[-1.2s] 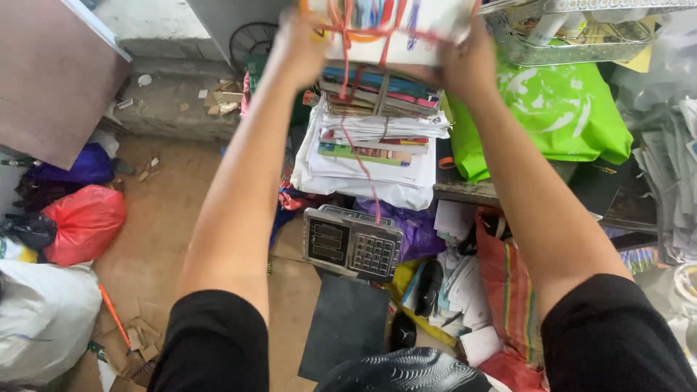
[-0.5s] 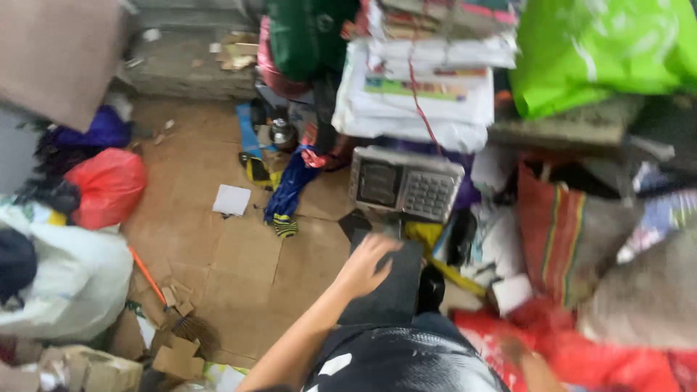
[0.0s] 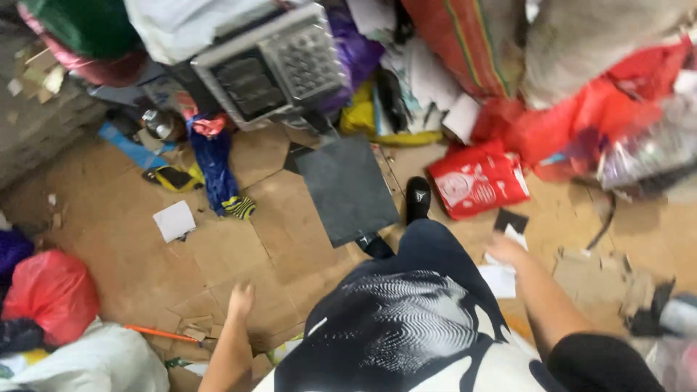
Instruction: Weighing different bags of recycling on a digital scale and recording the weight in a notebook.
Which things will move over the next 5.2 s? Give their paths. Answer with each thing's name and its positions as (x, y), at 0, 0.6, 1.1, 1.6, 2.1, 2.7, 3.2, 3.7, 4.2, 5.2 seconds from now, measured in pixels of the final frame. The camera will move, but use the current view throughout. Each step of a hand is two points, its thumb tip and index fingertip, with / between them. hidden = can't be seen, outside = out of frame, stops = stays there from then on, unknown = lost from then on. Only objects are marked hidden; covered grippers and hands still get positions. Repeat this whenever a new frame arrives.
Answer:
red printed tote bag filled with papers: (478, 180) (478, 180) (478, 180) (478, 180) (489, 133) (490, 140) (482, 146) (480, 173) (449, 208) (383, 182)
left hand: (256, 280)/(256, 276) (379, 188)/(381, 178) (431, 163)/(426, 156) (527, 138)/(527, 131) (506, 129)/(512, 117) (498, 141)/(494, 144) (492, 162)/(485, 157) (482, 195)/(482, 183) (379, 201)/(382, 200) (334, 186)/(351, 185)
right hand: (485, 248)/(486, 243) (516, 227)/(518, 223) (567, 239)/(567, 239) (545, 191)/(539, 188) (496, 173)/(493, 173) (518, 144)/(528, 135) (493, 149)/(495, 150) (491, 188)/(498, 189) (485, 252)/(495, 247) (419, 173)/(419, 172)

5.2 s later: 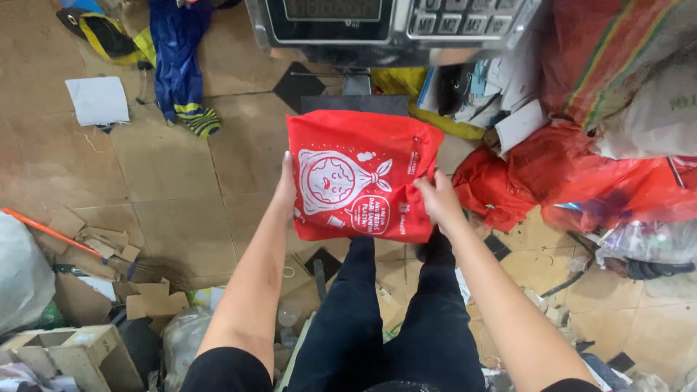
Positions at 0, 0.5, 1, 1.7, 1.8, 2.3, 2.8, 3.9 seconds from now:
red printed tote bag filled with papers: (363, 176) (364, 155) (365, 169) stops
left hand: (288, 153)/(314, 156) (338, 203)/(326, 178) (322, 218)/(318, 200) (279, 230)/(274, 214) (280, 231)/(275, 215) (294, 258)/(288, 244) (322, 230)/(318, 215) (478, 156)/(470, 131)
right hand: (418, 180)/(418, 177) (393, 187)/(408, 159) (410, 241)/(409, 225) (434, 214)/(435, 195) (430, 201)/(431, 171) (417, 144)/(437, 51) (416, 158)/(392, 95) outside

